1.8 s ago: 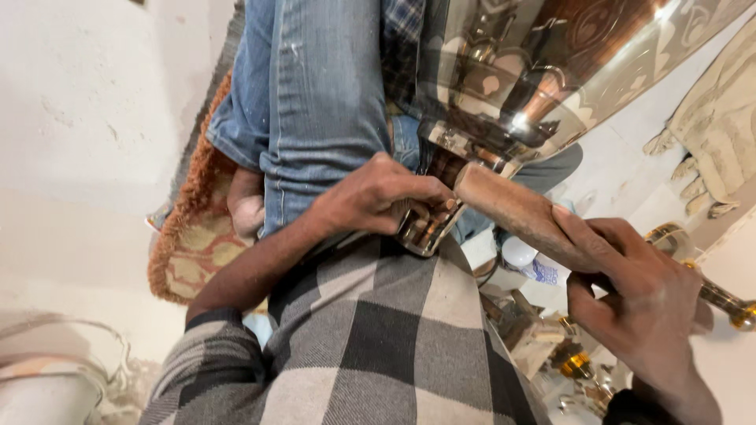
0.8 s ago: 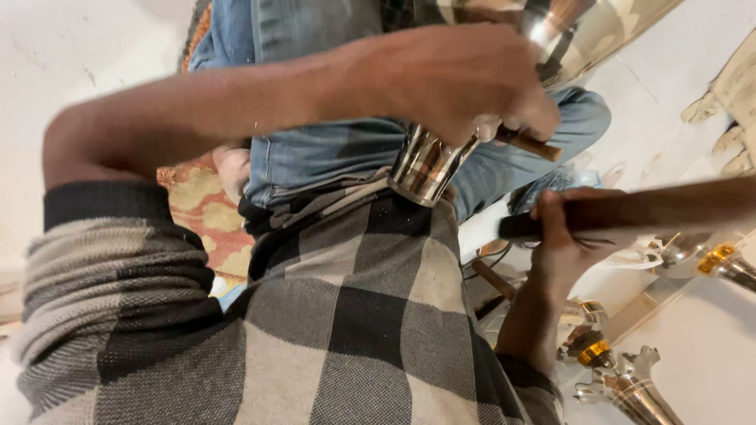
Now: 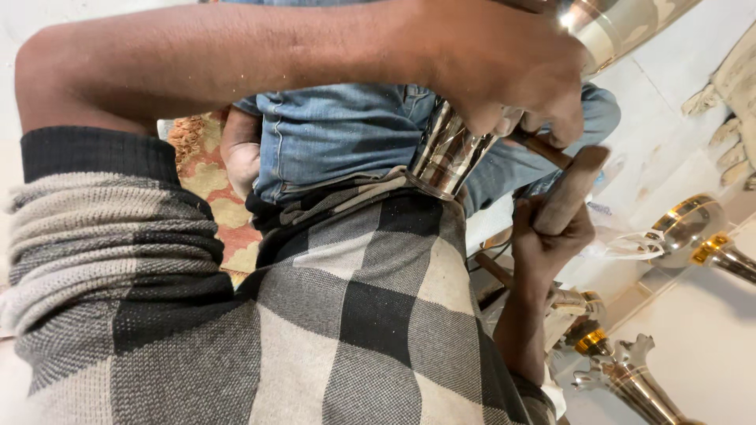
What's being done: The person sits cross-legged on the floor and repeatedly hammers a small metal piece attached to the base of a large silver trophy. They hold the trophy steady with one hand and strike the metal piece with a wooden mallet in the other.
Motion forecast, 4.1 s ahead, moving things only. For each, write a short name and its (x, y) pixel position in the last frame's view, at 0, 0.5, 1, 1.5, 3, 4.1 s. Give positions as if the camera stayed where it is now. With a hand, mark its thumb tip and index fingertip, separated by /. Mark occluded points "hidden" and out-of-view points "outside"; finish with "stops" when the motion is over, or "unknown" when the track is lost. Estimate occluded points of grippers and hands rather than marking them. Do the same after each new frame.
wooden mallet stick: (569, 192) (605, 237) (592, 242) (534, 225) (523, 150) (523, 128)
small metal chisel: (537, 146) (537, 156) (527, 158) (492, 165) (505, 122) hidden
large silver trophy: (567, 29) (562, 20) (555, 13) (530, 33) (531, 16) (496, 16)
left hand: (512, 122)/(516, 121) (502, 132)/(527, 134) (512, 130)/(520, 139) (467, 126)/(498, 149) (485, 124)/(521, 98) (428, 129)/(461, 111)
right hand: (526, 200)/(537, 214) (538, 213)/(540, 239) (544, 219)/(549, 241) (528, 234)/(544, 241) (459, 184)/(476, 161) (561, 192)/(575, 165)

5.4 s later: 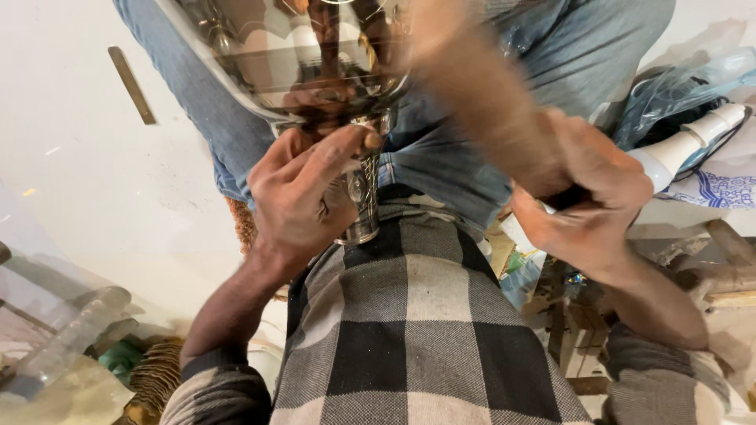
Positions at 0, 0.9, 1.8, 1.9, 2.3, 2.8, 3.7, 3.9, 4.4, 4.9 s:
wooden mallet stick: (496, 106) (371, 135) (438, 138) (561, 94) (501, 196) (454, 168) (487, 144) (451, 130) (371, 53) (273, 75)
small metal chisel: (366, 146) hidden hidden (375, 149) (394, 176) (381, 154) (376, 151) (367, 146) (296, 152) (285, 157)
large silver trophy: (313, 59) (307, 63) (307, 65) (312, 63) (313, 68) (313, 70) (313, 66) (305, 61) (283, 84) (310, 128)
left hand: (327, 174)/(353, 135) (312, 169)/(289, 162) (325, 178)/(356, 137) (327, 175)/(362, 143) (348, 168)/(389, 158) (341, 158)/(377, 142) (333, 172)/(359, 140) (327, 171)/(352, 132) (292, 158)/(280, 142) (290, 160)/(265, 138)
right hand: (521, 180)/(530, 123) (488, 168)/(390, 113) (508, 180)/(501, 140) (508, 181)/(513, 169) (482, 223)/(495, 203) (463, 227)/(481, 175) (504, 207)/(517, 159) (511, 196)/(515, 137) (491, 148)/(409, 43) (445, 126)/(342, 34)

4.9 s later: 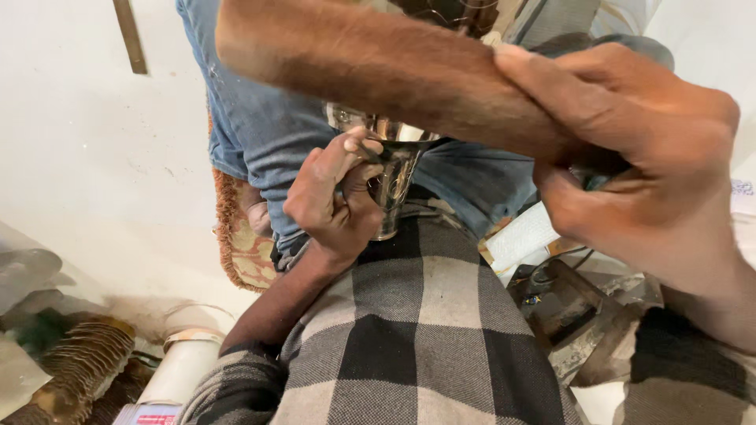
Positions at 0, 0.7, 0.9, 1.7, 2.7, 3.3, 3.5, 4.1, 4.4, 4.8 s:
wooden mallet stick: (408, 77) (494, 184) (522, 205) (502, 191) (646, 141) (436, 90) (398, 79) (472, 138) (648, 188) (601, 280)
small metal chisel: (358, 150) (421, 167) (438, 171) (442, 158) (433, 153) (366, 140) (361, 140) (411, 155) (435, 162) (438, 197)
large silver trophy: (390, 128) (396, 61) (398, 64) (407, 63) (411, 49) outside outside (426, 6) (426, 21) (415, 28)
left hand: (355, 153)/(351, 129) (394, 171)/(428, 148) (390, 169)/(435, 156) (398, 145)/(447, 139) (391, 172)/(430, 138) (350, 146)/(353, 121) (353, 148)/(349, 127) (380, 176)/(404, 134) (395, 161)/(430, 147) (406, 169)/(441, 183)
right hand: (549, 154)/(510, 61) (532, 237)/(555, 192) (525, 243)/(555, 210) (483, 245)/(517, 206) (558, 221)/(565, 182) (582, 136)/(518, 42) (549, 129)/(469, 32) (560, 196)/(563, 125) (555, 240)/(594, 208) (531, 268)/(560, 255)

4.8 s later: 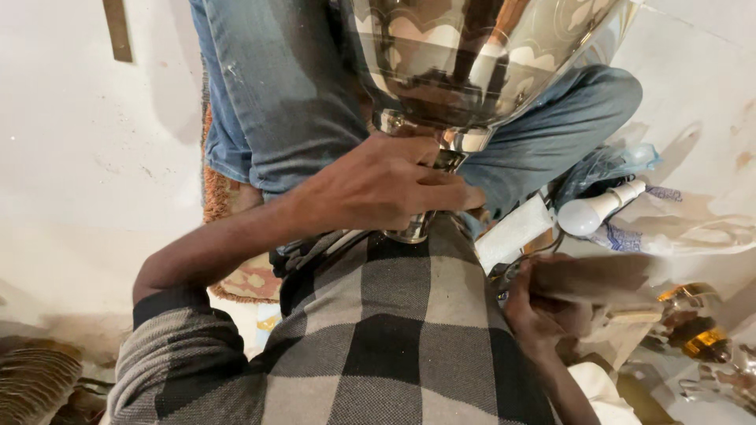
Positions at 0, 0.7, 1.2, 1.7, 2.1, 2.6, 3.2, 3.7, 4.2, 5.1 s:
wooden mallet stick: (585, 279) (546, 188) (584, 151) (487, 114) (446, 113) (445, 83) (518, 110) (522, 187) (541, 277) (431, 111)
small metal chisel: (475, 210) (420, 156) (445, 163) (400, 156) (395, 157) (388, 159) (418, 164) (447, 195) (473, 223) (390, 158)
large silver trophy: (467, 65) (467, 59) (468, 34) (474, 19) (463, 10) outside (486, 20) (476, 35) (473, 35) (487, 18)
left hand: (445, 184)/(479, 198) (410, 162)/(429, 144) (427, 178)/(448, 145) (391, 153)/(400, 134) (387, 158)/(378, 141) (390, 159)/(386, 146) (401, 172)/(420, 145) (409, 181)/(446, 154) (431, 204)/(477, 203) (400, 167)/(394, 142)
right hand: (525, 269)/(552, 258) (491, 227)/(528, 198) (573, 208)/(600, 155) (622, 167)/(561, 75) (615, 139)/(497, 70) (610, 154)/(503, 68) (619, 179)/(589, 93) (577, 232)/(587, 183) (521, 268)/(566, 264) (508, 166)/(504, 105)

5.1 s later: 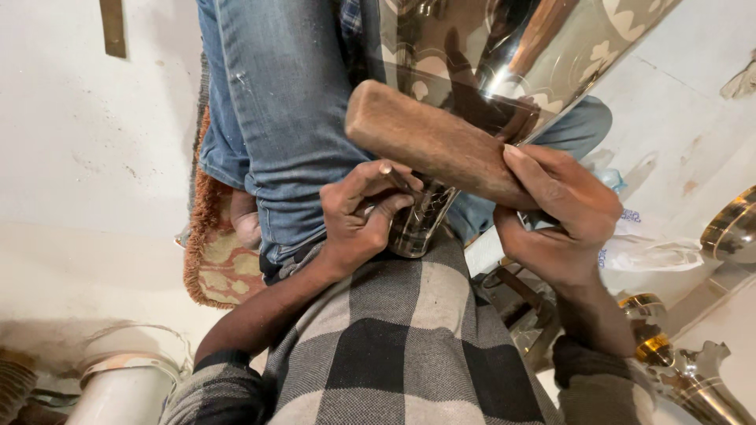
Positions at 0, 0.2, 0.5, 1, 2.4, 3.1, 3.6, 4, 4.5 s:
wooden mallet stick: (443, 144) (432, 139) (460, 150) (462, 149) (470, 192) (540, 228) (499, 259) (482, 268) (481, 252)
small metal chisel: (398, 182) (401, 184) (405, 189) (400, 193) hidden (464, 210) (459, 233) (466, 246) (470, 247)
large silver trophy: (496, 65) (499, 61) (495, 62) (495, 61) (482, 89) (469, 92) (462, 100) (458, 97) (453, 112)
left hand: (406, 190)/(404, 168) (397, 187)/(405, 170) (395, 187)/(406, 170) (400, 192)/(399, 173) (410, 202)/(421, 195) (425, 230)/(465, 204) (425, 212)/(460, 221) (430, 219)/(460, 232) (442, 215)/(479, 229)
right hand: (508, 198)/(512, 148) (520, 180)/(493, 129) (577, 190)/(503, 123) (597, 172)/(508, 129) (573, 220)/(509, 167) (548, 283)/(568, 240) (510, 294)/(540, 274) (485, 293)/(505, 284) (462, 280)/(491, 262)

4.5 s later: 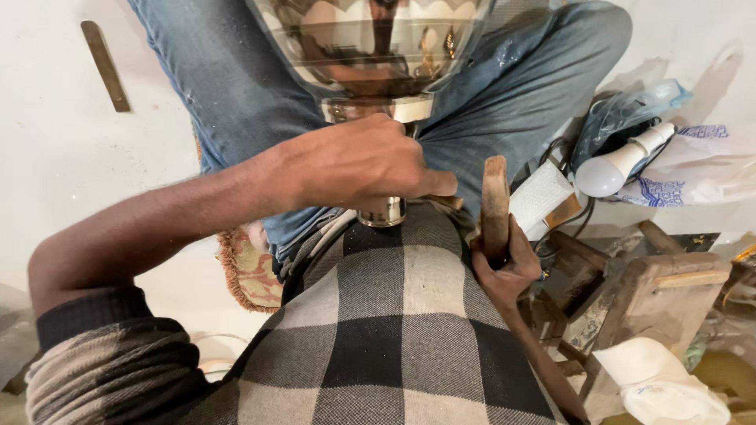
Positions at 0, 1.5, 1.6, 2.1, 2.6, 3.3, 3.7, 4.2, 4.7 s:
wooden mallet stick: (495, 210) (517, 135) (479, 121) (403, 95) (472, 140) (489, 224) (458, 227) (493, 262) (467, 231)
small metal chisel: (444, 201) (369, 162) (364, 165) (369, 162) (388, 165) (435, 196) (427, 211) (442, 218) (433, 212)
large silver trophy: (376, 50) (378, 50) (375, 46) (375, 31) (374, 47) (369, 57) (367, 65) stops
left hand: (404, 171)/(450, 177) (365, 160)/(375, 148) (362, 164)/(366, 151) (365, 167)/(371, 155) (373, 185)/(396, 146) (387, 179)/(425, 181) (395, 193)/(432, 197) (401, 187)/(422, 204) (404, 192)/(430, 196)
right hand: (480, 246)/(509, 219) (500, 199)/(532, 151) (495, 189)/(521, 134) (540, 142)/(477, 97) (552, 182)/(536, 121) (494, 256)/(509, 232) (478, 252)/(497, 237) stops

